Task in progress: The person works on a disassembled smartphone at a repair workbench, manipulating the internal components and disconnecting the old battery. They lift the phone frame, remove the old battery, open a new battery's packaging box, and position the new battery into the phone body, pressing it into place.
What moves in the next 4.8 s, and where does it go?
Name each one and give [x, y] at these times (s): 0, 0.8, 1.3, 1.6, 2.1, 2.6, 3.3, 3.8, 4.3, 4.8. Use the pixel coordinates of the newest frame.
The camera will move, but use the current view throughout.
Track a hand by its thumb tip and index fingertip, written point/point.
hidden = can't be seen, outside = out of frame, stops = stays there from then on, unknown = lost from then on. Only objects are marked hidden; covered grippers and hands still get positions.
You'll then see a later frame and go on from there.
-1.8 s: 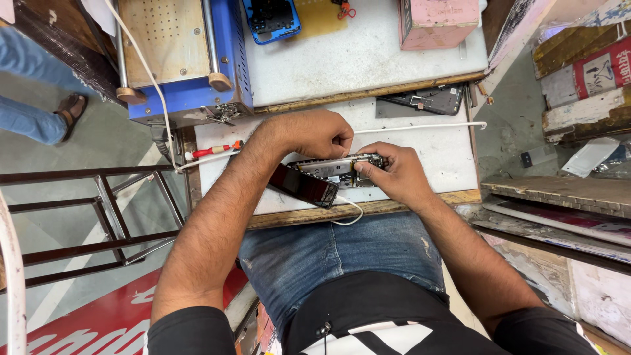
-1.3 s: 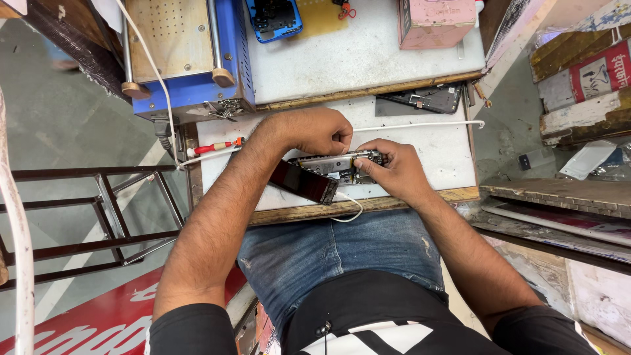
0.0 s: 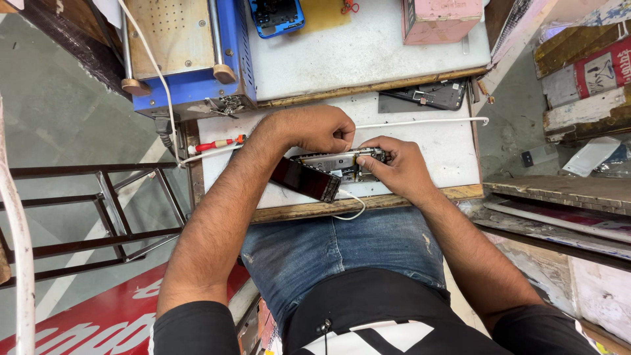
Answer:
left hand: [344, 149]/[339, 149] [344, 149]/[339, 149] [344, 149]/[339, 149] [344, 148]/[339, 149] [345, 149]/[339, 149] [344, 150]/[339, 149] [345, 150]/[337, 149] [343, 149]/[338, 149] [309, 137]/[311, 131] [244, 167]/[242, 160]

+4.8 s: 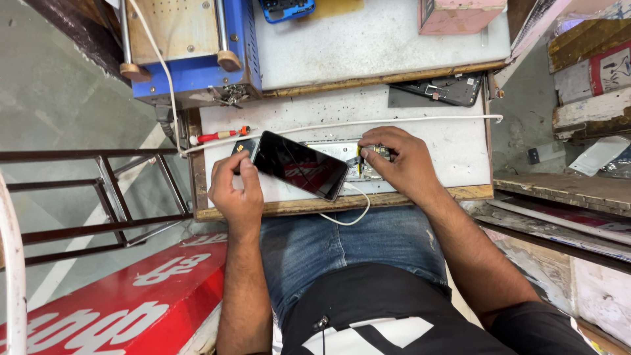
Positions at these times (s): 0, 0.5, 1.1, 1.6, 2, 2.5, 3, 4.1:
black phone display assembly: [301, 166] [301, 166] [301, 166] [301, 166] [301, 166] [301, 166] [301, 165] [389, 117]
white phone battery with yellow edges: [339, 154] [334, 151] [334, 151] [334, 151] [334, 151] [334, 151] [326, 151] [332, 160]
left hand: [247, 160]/[246, 152] [251, 155]/[249, 148] [254, 154]/[251, 145] [256, 153]/[254, 146] [258, 153]/[255, 147] [259, 153]/[255, 146] [258, 154]/[253, 143] [317, 163]/[315, 153]
right hand: [363, 154]/[361, 144] [372, 148]/[367, 140] [397, 132]/[377, 123] [386, 117]/[365, 108] [384, 121]/[363, 111] [375, 184]/[372, 144] [324, 200]/[318, 162] [395, 144]/[400, 96]

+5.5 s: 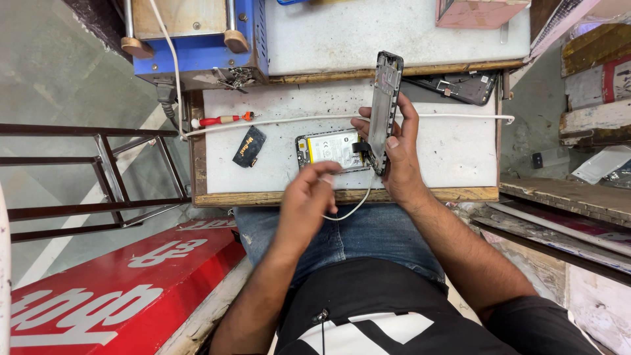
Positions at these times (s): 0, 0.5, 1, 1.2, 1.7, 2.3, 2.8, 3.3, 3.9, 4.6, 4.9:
black phone display assembly: [385, 111] [394, 110] [402, 108] [401, 108] [400, 108] [406, 104] stops
white charging cable: [359, 205] [378, 173] hidden hidden hidden hidden hidden hidden hidden hidden hidden
left hand: [332, 176]/[338, 164] [380, 174]/[373, 170] [331, 189]/[321, 160] [320, 201]/[308, 171] [328, 199]/[312, 176] [368, 178]/[365, 160] [369, 173]/[365, 154] [367, 173]/[363, 154] [365, 177]/[360, 166] [348, 175]/[365, 157] [348, 165]/[352, 164]
right hand: [390, 137]/[398, 93] [404, 129]/[405, 92] [414, 128]/[410, 95] [409, 129]/[407, 94] [408, 129]/[405, 95] [424, 116]/[395, 95] [418, 125]/[411, 94] [417, 125]/[412, 95] [417, 124]/[410, 93] [424, 117]/[400, 95] [423, 118]/[398, 95]

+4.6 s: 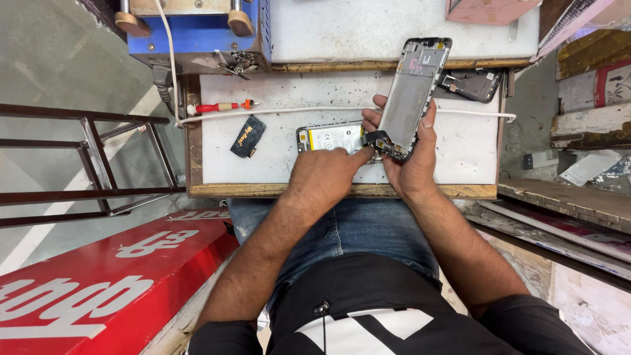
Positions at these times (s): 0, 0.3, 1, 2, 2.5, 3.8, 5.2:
black phone display assembly: [413, 98] [413, 98] [414, 98] [411, 100] [407, 100] [423, 97] [393, 110]
white phone battery with yellow edges: [335, 139] [335, 139] [335, 139] [335, 139] [335, 139] [338, 146] [220, 135]
left hand: [349, 169]/[368, 152] [350, 158]/[354, 158] [351, 162]/[371, 155] [312, 158]/[304, 136] [323, 178]/[323, 155] [339, 149]/[320, 133] [304, 155]/[295, 127]
right hand: [431, 113]/[406, 90] [430, 113]/[404, 89] [430, 116]/[422, 86] [427, 121]/[410, 89] [423, 124]/[412, 89] [440, 114]/[404, 89] [395, 144]/[407, 96]

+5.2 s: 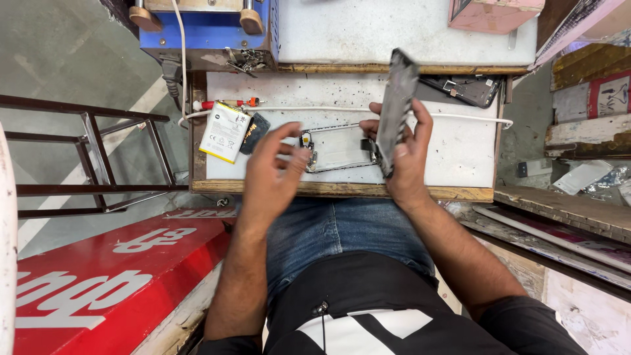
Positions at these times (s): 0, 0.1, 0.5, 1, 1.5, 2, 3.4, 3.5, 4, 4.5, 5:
black phone display assembly: [395, 111] [376, 116] [320, 137] [321, 129] [347, 110] [356, 103] stops
left hand: [309, 152]/[299, 125] [330, 160]/[322, 125] [306, 142]/[314, 134] [300, 134]/[314, 132] [301, 128]/[297, 106] [313, 159]/[305, 142] [305, 158]/[302, 149] [302, 157]/[302, 148] [305, 155]/[298, 140] [294, 153]/[294, 147] [306, 149]/[304, 134]
right hand: [397, 144]/[410, 99] [374, 157]/[400, 105] [376, 142]/[383, 93] [393, 97]/[368, 90] [377, 112]/[371, 97] [384, 106]/[379, 91] stops

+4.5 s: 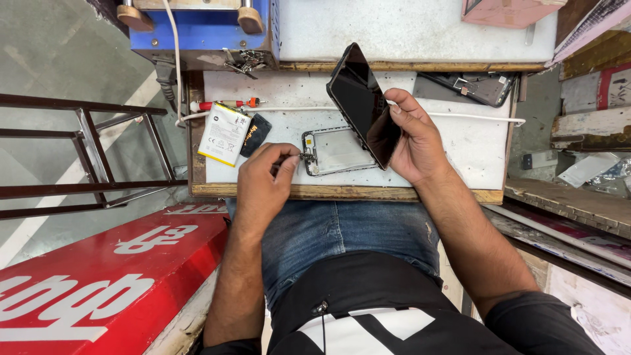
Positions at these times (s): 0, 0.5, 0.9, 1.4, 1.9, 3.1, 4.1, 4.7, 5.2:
black phone display assembly: [363, 105] [363, 105] [362, 105] [358, 111] [355, 111] [340, 124] [334, 127] [334, 127] [346, 96]
white phone battery with yellow edges: [225, 134] [225, 134] [225, 134] [226, 132] [230, 131] [259, 127] stops
left hand: [297, 157]/[297, 151] [309, 153]/[308, 137] [311, 162]/[308, 145] [251, 148]/[227, 123] [248, 143]/[226, 123] [290, 140]/[280, 113] [300, 132]/[282, 102] [299, 129]/[284, 101] [308, 132]/[295, 104]
right hand: [394, 106]/[387, 94] [395, 106]/[389, 95] [395, 108]/[390, 95] [391, 111]/[385, 100] [392, 109]/[385, 101] [383, 115]/[373, 109] [378, 123]/[372, 92] [379, 123]/[371, 95] [377, 121]/[375, 96]

